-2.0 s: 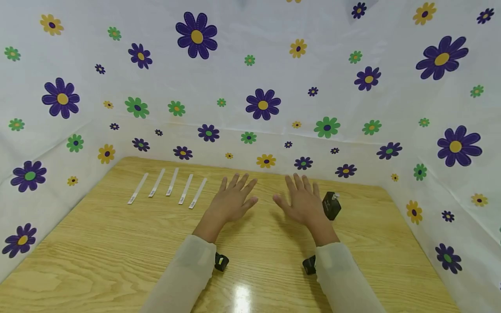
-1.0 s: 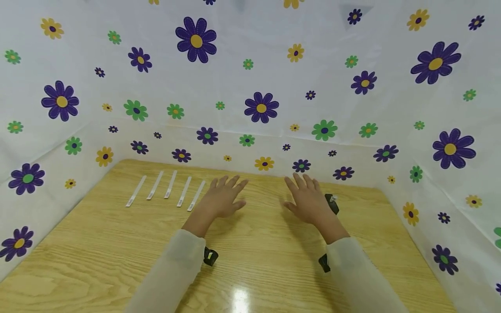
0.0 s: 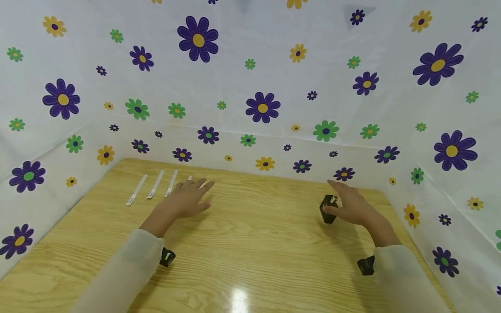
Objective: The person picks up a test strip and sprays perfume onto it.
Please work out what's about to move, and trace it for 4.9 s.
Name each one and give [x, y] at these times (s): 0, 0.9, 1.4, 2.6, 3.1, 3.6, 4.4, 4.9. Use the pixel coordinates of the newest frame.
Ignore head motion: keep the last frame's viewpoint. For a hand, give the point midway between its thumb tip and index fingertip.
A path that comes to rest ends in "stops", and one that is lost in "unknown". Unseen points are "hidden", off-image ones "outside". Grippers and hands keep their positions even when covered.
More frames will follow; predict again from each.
black perfume bottle: [328, 209] [328, 209] [328, 209] [329, 208] [328, 208] [326, 207] [321, 193] [303, 188]
white paper test strip: [198, 194] [198, 194] [198, 194] [198, 194] [199, 193] [201, 186] [214, 179] [228, 171]
left hand: [215, 192] [199, 204] [194, 210] [197, 204] [198, 199] [196, 196] [209, 186] [221, 182]
right hand: [324, 194] [329, 200] [327, 201] [325, 203] [325, 203] [326, 199] [318, 184] [298, 182]

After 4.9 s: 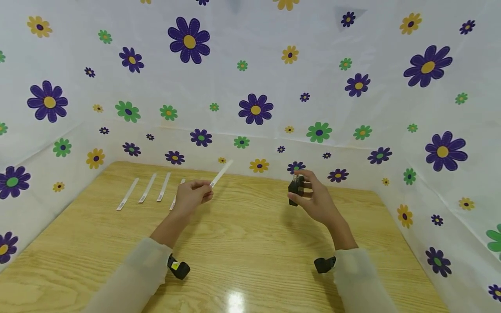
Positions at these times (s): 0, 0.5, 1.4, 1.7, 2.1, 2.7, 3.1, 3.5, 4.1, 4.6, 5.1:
black perfume bottle: [296, 190] [287, 188] [282, 188] [282, 188] [280, 188] [280, 190] [281, 189] [280, 189] [280, 190] [282, 188] [284, 186]
white paper test strip: [221, 174] [238, 173] [256, 179] [256, 182] [259, 181] [259, 183] [260, 182] [259, 182] [256, 183] [253, 180] [238, 178]
left hand: [214, 185] [230, 184] [243, 188] [245, 189] [246, 189] [246, 189] [246, 190] [246, 191] [246, 190] [241, 187] [228, 186]
right hand: [292, 183] [281, 183] [277, 183] [277, 183] [275, 183] [275, 184] [275, 184] [274, 184] [274, 185] [276, 182] [277, 181]

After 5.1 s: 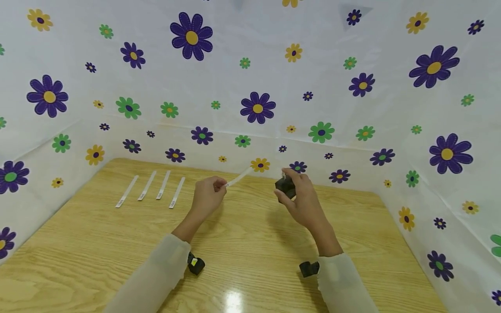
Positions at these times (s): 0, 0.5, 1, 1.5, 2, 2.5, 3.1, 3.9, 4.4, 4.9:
black perfume bottle: [285, 186] [287, 186] [290, 184] [292, 184] [294, 184] stops
white paper test strip: [239, 177] [229, 179] [228, 182] [229, 187] stops
left hand: [229, 185] [222, 184] [220, 189] [221, 193] [209, 192] [192, 187] [154, 191] [128, 198] stops
right hand: [279, 181] [280, 181] [283, 179] [285, 180] [287, 180] stops

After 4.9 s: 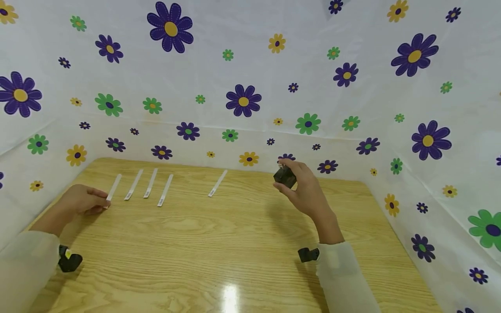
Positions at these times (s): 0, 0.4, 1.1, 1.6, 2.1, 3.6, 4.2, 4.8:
white paper test strip: [113, 190] [119, 187] [154, 168] [175, 171] [200, 172] [249, 176] [255, 180] [254, 183]
left hand: [115, 200] [119, 194] [153, 179] [174, 180] [198, 183] [243, 186] [249, 190] [250, 192]
right hand: [278, 173] [279, 173] [277, 173] [276, 173] [274, 175] [272, 176] stops

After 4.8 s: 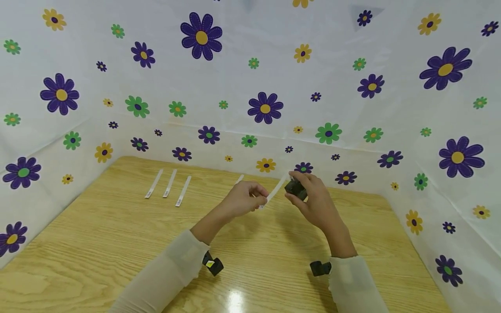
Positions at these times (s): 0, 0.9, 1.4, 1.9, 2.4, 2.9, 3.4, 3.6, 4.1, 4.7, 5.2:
white paper test strip: [275, 190] [274, 189] [274, 189] [274, 189] [273, 189] [268, 183] [242, 176] [235, 179] [227, 185] stops
left hand: [269, 198] [268, 197] [267, 198] [268, 198] [267, 198] [262, 193] [240, 183] [233, 183] [226, 189] stops

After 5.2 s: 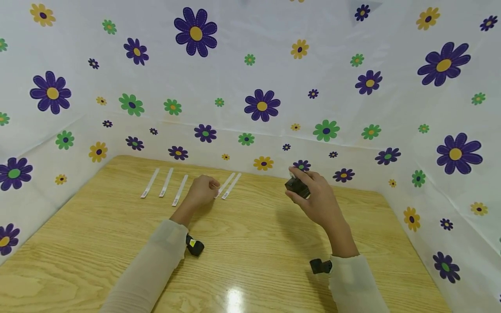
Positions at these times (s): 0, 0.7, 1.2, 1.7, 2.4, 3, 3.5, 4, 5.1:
left hand: [221, 188] [218, 180] [204, 179] [185, 181] [162, 187] [153, 190] stops

